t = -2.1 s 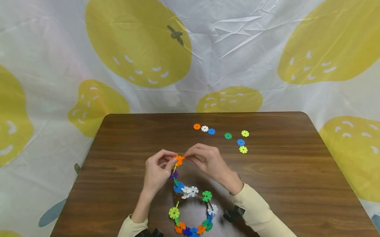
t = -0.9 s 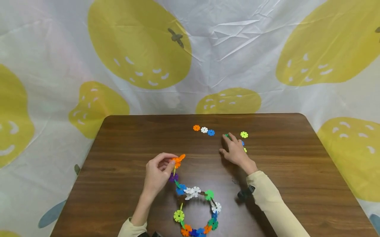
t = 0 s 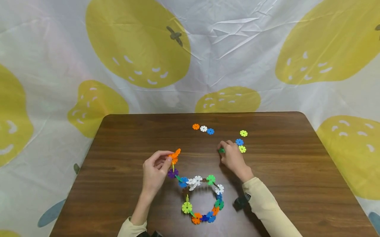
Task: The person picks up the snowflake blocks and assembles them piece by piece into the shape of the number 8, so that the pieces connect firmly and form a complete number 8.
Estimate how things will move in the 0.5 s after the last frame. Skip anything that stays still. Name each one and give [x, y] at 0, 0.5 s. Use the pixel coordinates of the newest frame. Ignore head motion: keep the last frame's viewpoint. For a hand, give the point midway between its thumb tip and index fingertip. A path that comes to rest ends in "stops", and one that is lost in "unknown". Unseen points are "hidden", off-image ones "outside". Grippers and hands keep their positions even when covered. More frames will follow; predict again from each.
green snowflake block: [221, 151] [212, 150]
right hand: [221, 150] [213, 148]

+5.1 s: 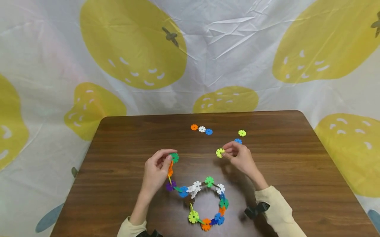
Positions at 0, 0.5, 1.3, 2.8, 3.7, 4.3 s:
yellow snowflake block: [220, 153] [198, 155] [182, 159] [180, 156] [181, 156] [183, 156]
blue snowflake block: [238, 141] [238, 141] [238, 141] [237, 142] [239, 147] [219, 151]
right hand: [223, 150] [202, 153] [189, 156] [233, 141] [238, 145] [221, 148]

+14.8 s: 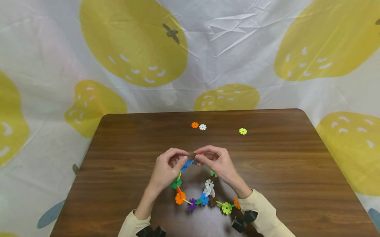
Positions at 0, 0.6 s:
yellow snowflake block: [179, 175] [176, 183]
blue snowflake block: [189, 163] [183, 169]

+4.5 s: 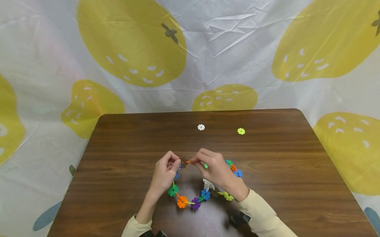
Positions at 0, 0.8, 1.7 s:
green snowflake block: [173, 190] [174, 193] [178, 197]

